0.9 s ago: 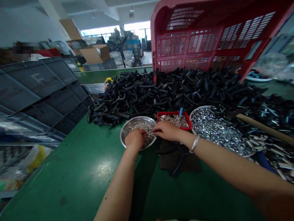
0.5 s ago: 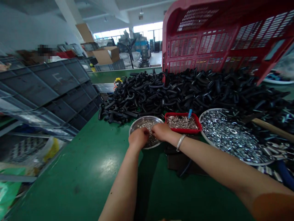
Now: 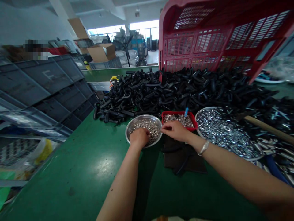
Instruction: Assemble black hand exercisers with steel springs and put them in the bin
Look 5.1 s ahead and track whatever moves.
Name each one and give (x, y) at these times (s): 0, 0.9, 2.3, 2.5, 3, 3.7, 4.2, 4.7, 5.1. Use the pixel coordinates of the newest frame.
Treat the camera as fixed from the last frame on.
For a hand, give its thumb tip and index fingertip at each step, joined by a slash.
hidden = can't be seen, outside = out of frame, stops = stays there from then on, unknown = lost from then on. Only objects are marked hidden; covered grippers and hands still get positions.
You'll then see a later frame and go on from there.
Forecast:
black hand exerciser with spring: (181, 153) (181, 153) (181, 153) (181, 155) (181, 154) (189, 152) (191, 152) (191, 154) (194, 153)
wooden-handled hammer: (269, 129) (269, 129) (269, 129) (269, 129) (269, 129) (269, 129) (269, 129) (269, 129) outside
left hand: (149, 135)/(149, 135) (150, 130)/(150, 130) (184, 143)/(183, 144) (178, 139)/(179, 138) (177, 144)/(177, 142) (183, 144)/(183, 145) (183, 146)/(183, 146) (182, 150)/(186, 145) (193, 168)/(189, 150)
right hand: (162, 130)/(162, 131) (194, 140)/(191, 140) (187, 143)/(185, 144) (188, 147)/(185, 146) (189, 150)/(186, 148) (197, 159)/(186, 149) (198, 159)/(187, 149) (260, 148)/(258, 138) outside

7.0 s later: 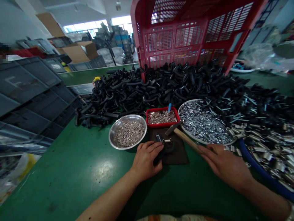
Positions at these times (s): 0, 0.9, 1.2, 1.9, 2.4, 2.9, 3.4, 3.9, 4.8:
wooden-handled hammer: (195, 146) (200, 151) stops
left hand: (159, 161)/(164, 146) (157, 158)/(158, 144) (156, 159)/(158, 145) (161, 159)/(165, 145) (161, 160)/(165, 146) (161, 160)/(165, 146) stops
right hand: (203, 155)/(197, 147) (170, 145)/(168, 143) (170, 144)/(169, 144) (173, 138)/(172, 140) (170, 137)/(170, 139) (173, 138)/(173, 139) (172, 138)/(173, 139) (171, 137)/(171, 138) (170, 143)/(169, 144)

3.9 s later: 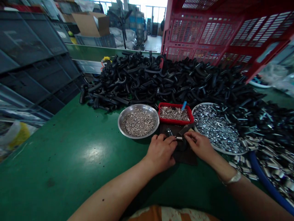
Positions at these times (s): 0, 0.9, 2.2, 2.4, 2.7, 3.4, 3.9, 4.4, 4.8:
black hand exerciser with spring: (178, 145) (176, 148) (175, 154) (176, 154) (180, 152) (175, 147) stops
left hand: (173, 156)/(178, 144) (169, 157)/(177, 145) (169, 164)/(178, 151) (171, 164)/(179, 151) (184, 152)/(183, 145) (172, 158)/(177, 145) stops
right hand: (185, 136)/(183, 136) (183, 142)/(181, 143) (185, 147)/(183, 148) (184, 148)/(183, 148) (193, 139)/(186, 138) (181, 197)/(172, 186) (174, 200)/(169, 190) (170, 207)/(164, 200) (166, 199)/(165, 199)

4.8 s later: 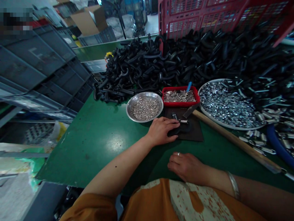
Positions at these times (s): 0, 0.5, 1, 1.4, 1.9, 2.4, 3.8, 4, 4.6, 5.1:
black hand exerciser with spring: (179, 128) (176, 124) (180, 122) (187, 126) (189, 127) (186, 127) (183, 126) (183, 126) (179, 128) (182, 126)
wooden-handled hammer: (225, 133) (225, 133) (225, 133) (225, 133) (225, 133) (225, 133) (228, 130) (225, 131) (238, 130) (232, 133)
left hand: (177, 137)/(180, 125) (174, 127)/(175, 118) (194, 136)/(193, 135) (191, 121)/(190, 122) (189, 122)/(188, 122) (187, 122)/(188, 122) (180, 122)/(184, 117) (177, 131)/(181, 124) (175, 138)/(180, 126) (179, 135)/(183, 123)
right hand: (173, 168)/(172, 169) (183, 154)/(179, 154) (192, 135)/(190, 137) (196, 130)/(192, 128) (197, 133)/(192, 127) (196, 134)/(189, 129) (229, 136)/(226, 132) (230, 139)/(227, 133) (257, 159)/(251, 137) (255, 155)/(245, 135)

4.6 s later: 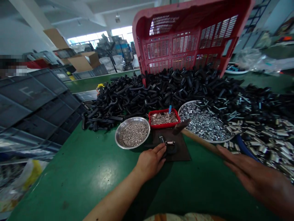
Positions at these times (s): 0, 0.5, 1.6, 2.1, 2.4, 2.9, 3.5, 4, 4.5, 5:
black hand exerciser with spring: (165, 148) (167, 146) (167, 145) (135, 145) (103, 168) (119, 155) (115, 162) stops
wooden-handled hammer: (207, 145) (204, 148) (199, 145) (211, 140) (217, 138) (229, 133) stops
black plastic exerciser handle: hidden hidden hidden hidden hidden hidden hidden (178, 134) (188, 134) (203, 129)
left hand: (164, 159)/(167, 146) (166, 155)/(169, 143) (169, 150)/(164, 136) (127, 142)/(145, 146) (104, 162)/(108, 161) (128, 157)/(123, 162) (180, 145)/(179, 146) (176, 126)/(182, 130) (195, 138)/(192, 132) (203, 133)/(202, 130)
right hand: (232, 169)/(220, 150) (230, 165)/(217, 148) (219, 157)/(205, 143) unknown

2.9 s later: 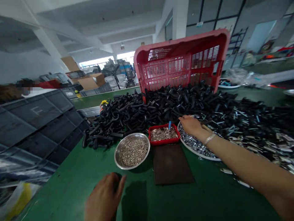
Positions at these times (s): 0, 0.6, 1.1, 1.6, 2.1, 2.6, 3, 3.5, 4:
black hand exerciser with spring: (117, 178) (110, 187) stops
black plastic exerciser handle: hidden hidden (178, 153) (188, 152) (204, 146) (204, 144) (204, 143) (184, 162) (176, 164)
steel coil spring: hidden hidden hidden hidden (254, 147) (223, 144) (231, 150) (202, 153) (190, 153)
left hand: (126, 180)/(121, 186) (182, 165)/(181, 166) (176, 144)/(182, 148) (196, 157)/(192, 150) (204, 151)/(202, 147) unknown
right hand: (183, 123)/(180, 120) (172, 124)/(171, 120) (189, 157)/(181, 150) (268, 149)/(274, 149) (259, 145)/(259, 147) (226, 142)/(222, 140) (233, 150)/(227, 142) (202, 156)/(200, 152) (194, 156)/(192, 153)

